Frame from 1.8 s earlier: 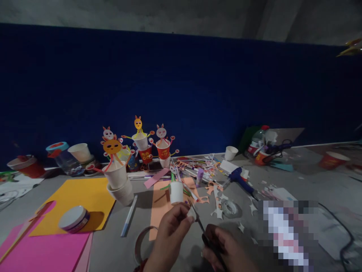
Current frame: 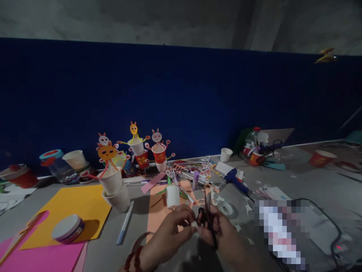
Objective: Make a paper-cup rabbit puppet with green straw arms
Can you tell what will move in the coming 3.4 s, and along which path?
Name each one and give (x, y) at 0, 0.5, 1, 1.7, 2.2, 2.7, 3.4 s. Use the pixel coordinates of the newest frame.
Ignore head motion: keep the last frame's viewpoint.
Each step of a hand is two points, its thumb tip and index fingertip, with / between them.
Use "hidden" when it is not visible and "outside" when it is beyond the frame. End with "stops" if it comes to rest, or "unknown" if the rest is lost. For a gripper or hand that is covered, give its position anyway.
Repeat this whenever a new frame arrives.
black-handled scissors: (208, 215) (211, 217) (207, 225) (201, 237) (202, 237) (205, 239) (217, 218)
small white paper cutout: (195, 226) (193, 220) (188, 218) (188, 217) (188, 219) (189, 218) (192, 221)
left hand: (197, 226)/(193, 232) (192, 221)/(191, 230) (190, 218)/(185, 225) (189, 217)/(186, 225) (190, 218)/(184, 227) (191, 218)/(186, 226) (193, 223)/(188, 230)
right hand: (196, 229)/(200, 221) (197, 219)/(204, 223) unknown

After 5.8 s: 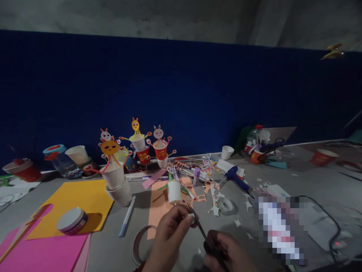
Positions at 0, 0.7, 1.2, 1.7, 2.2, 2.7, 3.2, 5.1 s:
black-handled scissors: (205, 238) (206, 236) (205, 226) (208, 225) (210, 225) (212, 227) (212, 230) hidden
small white paper cutout: (192, 218) (193, 216) (192, 212) (191, 210) (192, 213) (191, 214) (187, 215) hidden
left hand: (193, 215)/(191, 226) (194, 214)/(192, 224) (194, 210)/(192, 220) (193, 208)/(190, 217) (194, 210)/(189, 216) (194, 211)/(191, 221) (190, 212)/(188, 219) unknown

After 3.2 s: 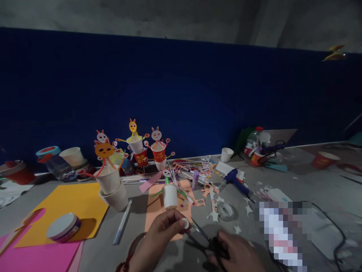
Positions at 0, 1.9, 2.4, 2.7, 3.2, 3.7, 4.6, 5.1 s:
black-handled scissors: (212, 243) hidden hidden (212, 234) stops
small white paper cutout: (185, 224) hidden hidden hidden (173, 222) hidden hidden hidden
small white paper cutout: hidden hidden hidden (187, 225) (188, 225) hidden hidden (174, 232)

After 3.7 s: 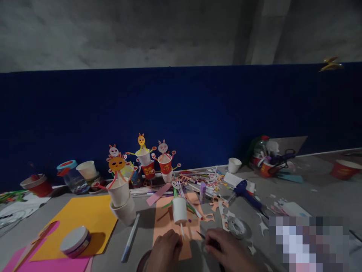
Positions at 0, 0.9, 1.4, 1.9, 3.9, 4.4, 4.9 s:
white marker with blue tip: hidden hidden hidden hidden (261, 233) (205, 248) (194, 248)
white marker cap: hidden hidden hidden hidden (158, 263) (150, 232) (150, 232)
left hand: (175, 247)/(182, 251) (168, 251)/(175, 250) (158, 229)/(160, 234) (171, 193)/(170, 189) (158, 253)/(160, 263) (166, 264)/(174, 260) outside/(180, 261)
right hand: (209, 248)/(206, 251) (194, 248)/(187, 248) (194, 251)/(189, 250) (191, 239)/(191, 245) (235, 223)/(241, 236) (191, 246)/(194, 251) (184, 246)/(185, 256)

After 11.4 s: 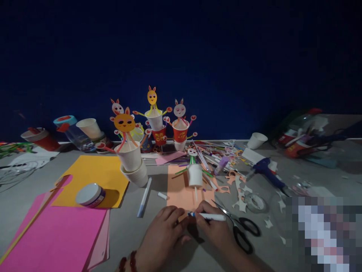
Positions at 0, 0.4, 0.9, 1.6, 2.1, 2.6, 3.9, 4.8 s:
white marker with blue tip: (208, 216) (209, 216) (209, 217) (210, 215) (210, 215) (210, 216) (232, 209) (227, 216)
left hand: (186, 240)/(193, 221) (187, 239)/(193, 221) (186, 240)/(191, 222) (188, 240)/(192, 221) (188, 240)/(192, 221) (187, 241)/(191, 222) (185, 236)/(190, 221) (199, 236)/(201, 220)
right hand: (198, 213)/(199, 221) (199, 214)/(200, 222) (199, 213)/(201, 221) (199, 212)/(201, 220) (199, 211)/(201, 220) (199, 211)/(202, 220) (214, 203)/(216, 207) (215, 210)/(216, 215)

